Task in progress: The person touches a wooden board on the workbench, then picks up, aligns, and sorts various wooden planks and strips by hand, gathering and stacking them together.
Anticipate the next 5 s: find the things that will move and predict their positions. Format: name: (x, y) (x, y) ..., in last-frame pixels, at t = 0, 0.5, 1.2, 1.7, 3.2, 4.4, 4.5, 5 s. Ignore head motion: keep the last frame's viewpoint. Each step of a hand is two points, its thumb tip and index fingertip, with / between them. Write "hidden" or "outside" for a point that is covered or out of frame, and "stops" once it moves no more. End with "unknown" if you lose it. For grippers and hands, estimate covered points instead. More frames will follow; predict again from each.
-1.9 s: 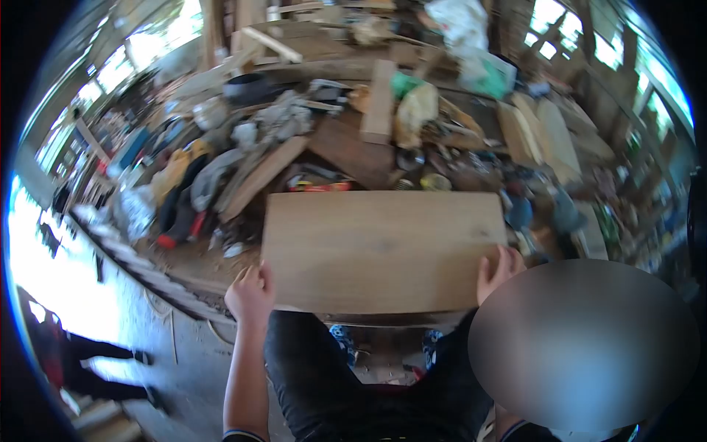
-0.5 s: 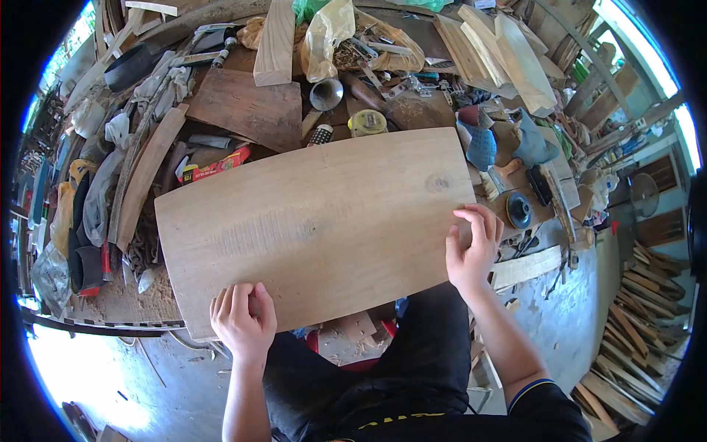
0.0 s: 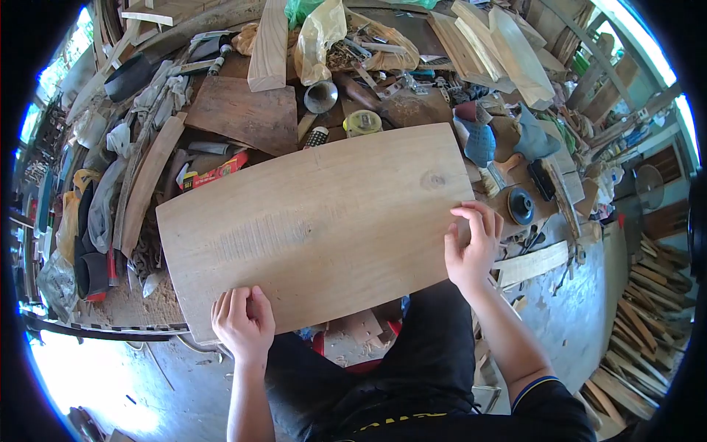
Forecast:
wide wooden plank: hidden hidden hidden (455, 337) (455, 337) (455, 337) (455, 337) (452, 321)
left hand: (253, 289)/(251, 303) (243, 265)/(241, 280) (253, 265)/(250, 277) (239, 265)/(235, 272) outside/(299, 425) (623, 288)/(617, 268) (590, 291)/(589, 277) (475, 324)/(473, 315)
right hand: (457, 228)/(459, 213) (455, 230)/(458, 216) (460, 230)/(461, 213) (457, 237)/(471, 218) outside (604, 383)/(617, 376) (589, 356)/(590, 349) (450, 347)/(467, 339)

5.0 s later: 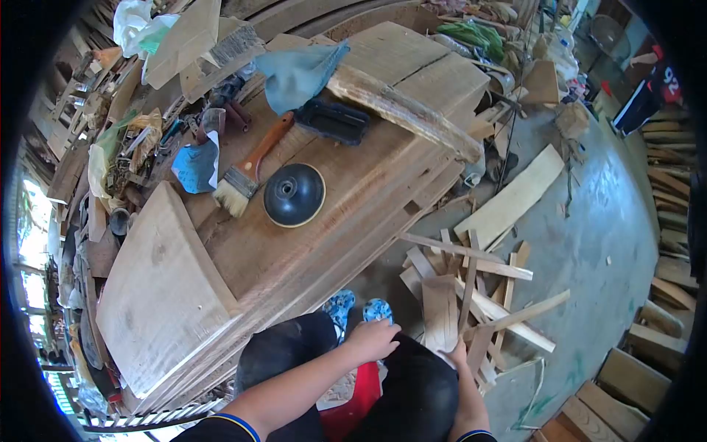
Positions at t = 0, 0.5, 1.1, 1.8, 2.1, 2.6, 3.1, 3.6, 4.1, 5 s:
wide wooden plank: (440, 313) (413, 324) (567, 189) (413, 61) (421, 77) (441, 92) stops
long wooden strip: (468, 287) (468, 287) (468, 287) (468, 287) (468, 287) (468, 287) (465, 310) (441, 299) (432, 289) (514, 324)
wooden strip with dark split end: (451, 304) (451, 304) (451, 304) (451, 304) (451, 304) (451, 304) (451, 304) (451, 304) (437, 292) (518, 323)
left hand: (398, 346)/(398, 332) (393, 353)/(389, 342) (414, 352)/(405, 342) (401, 348)/(394, 338) (401, 348)/(396, 336) (402, 353)/(395, 341) (404, 357)/(400, 345) (403, 360)/(401, 347) (398, 360)/(395, 348) (421, 351)/(424, 331)
right hand: (434, 352)/(458, 331) (425, 352)/(433, 353) (585, 184)/(582, 179) (371, 39)/(386, 28) (390, 75)/(397, 53) (510, 309)/(511, 304) (454, 320)/(472, 308) (436, 311)/(444, 313) (425, 306)/(438, 304) (500, 329)/(519, 318)

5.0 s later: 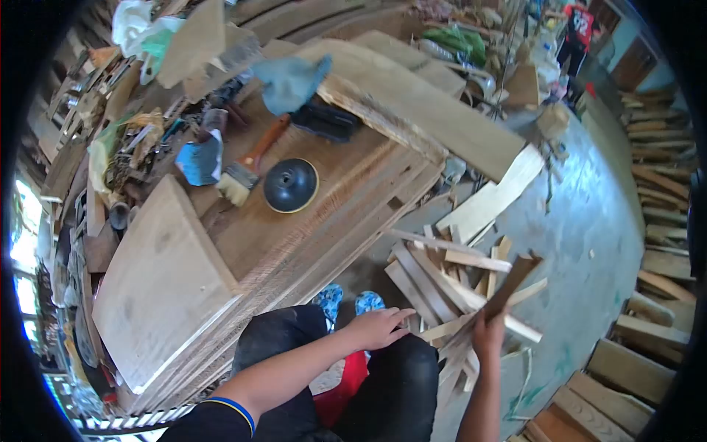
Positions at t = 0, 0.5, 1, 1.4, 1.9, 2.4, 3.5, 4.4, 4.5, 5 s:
long wooden strip: (495, 307) (493, 346) (219, 373) (244, 297) (479, 86) (420, 119) (448, 136) stops
wooden strip with dark split end: (497, 304) outside (198, 412) (181, 406) (182, 391) (186, 374) (409, 69) (393, 91) (393, 91) hidden
left hand: (407, 332)/(409, 313) (453, 441)/(463, 403) (198, 396)/(216, 375) (185, 383)/(194, 380) (203, 391)/(207, 378) (201, 381)/(207, 356) (156, 331)/(140, 310) (163, 316)/(150, 297) stops
right hand: (481, 311)/(499, 302) outside/(486, 409) outside/(349, 417) (363, 427)/(379, 421) (497, 128)/(514, 131) (372, 88)/(381, 75) (526, 267)/(545, 216) (418, 265)/(406, 259) (439, 327)/(433, 324) (435, 367)/(439, 366)

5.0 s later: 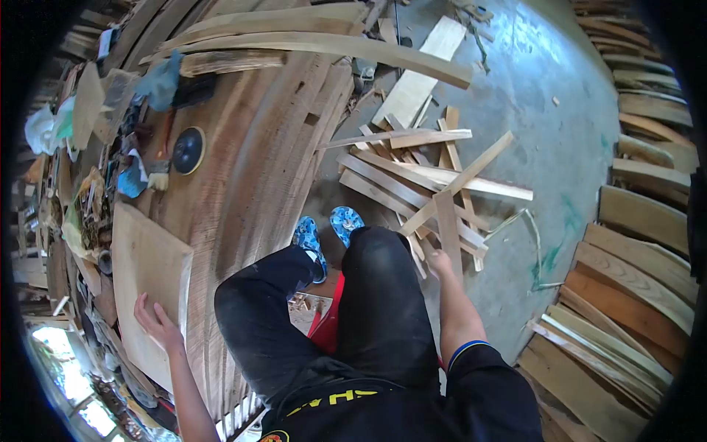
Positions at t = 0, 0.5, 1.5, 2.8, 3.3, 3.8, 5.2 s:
thin pale wooden strip: (458, 182) (450, 182) outside hidden hidden hidden hidden
flat brown wooden slat: (449, 234) (449, 234) (449, 234) (449, 234) (461, 204) (439, 247) (485, 314)
right hand: (427, 256)/(432, 253) (407, 218)/(422, 222) (522, 107)/(533, 88) (421, 295)/(423, 292) (450, 213)/(470, 205) (408, 230)/(424, 211) unknown

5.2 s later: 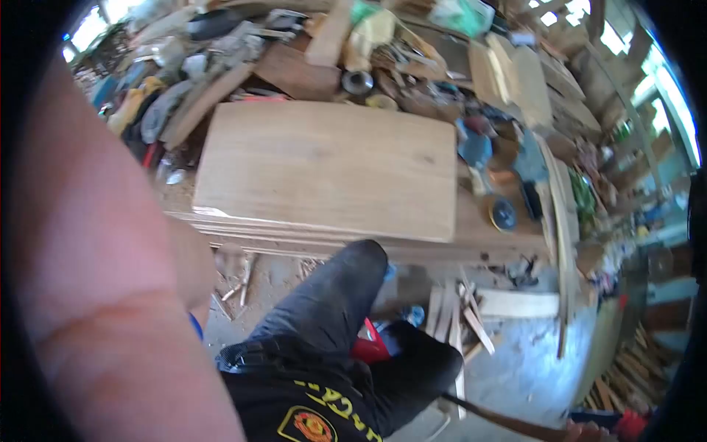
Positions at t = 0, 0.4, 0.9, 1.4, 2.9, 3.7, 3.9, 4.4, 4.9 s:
flat brown wooden slat: (514, 423) (562, 403) (541, 368) (472, 313) (566, 203) (566, 213) stops
pair of grey wooden slats: (440, 315) (440, 315) (440, 315) (440, 315) (440, 315) (441, 315) (436, 314) (420, 339) (419, 340)
left hand: (304, 213)/(302, 24) (476, 329)/(475, 313) (466, 252)/(469, 263) (415, 221)/(421, 231) (335, 202)/(338, 180) (340, 202)/(334, 177) (333, 201)/(324, 174) stops

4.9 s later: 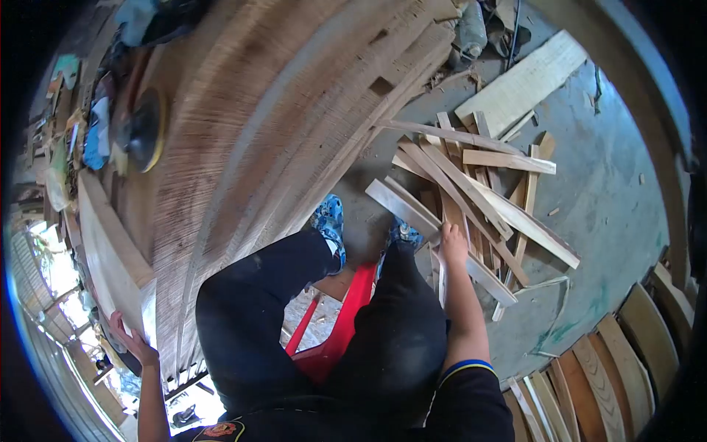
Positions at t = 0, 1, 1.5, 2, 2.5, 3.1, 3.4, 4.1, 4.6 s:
pair of grey wooden slats: (442, 241) (179, 393) (157, 352) hidden outside hidden outside stops
left hand: (131, 328)/(118, 311) outside/(206, 441) (104, 376)/(112, 355) (117, 323)/(98, 309) (117, 320)/(100, 306) (120, 318)/(103, 304) (123, 316)/(107, 300) (125, 310)/(110, 285) (124, 308)/(108, 282)
right hand: (442, 238)/(447, 227) outside outside unknown

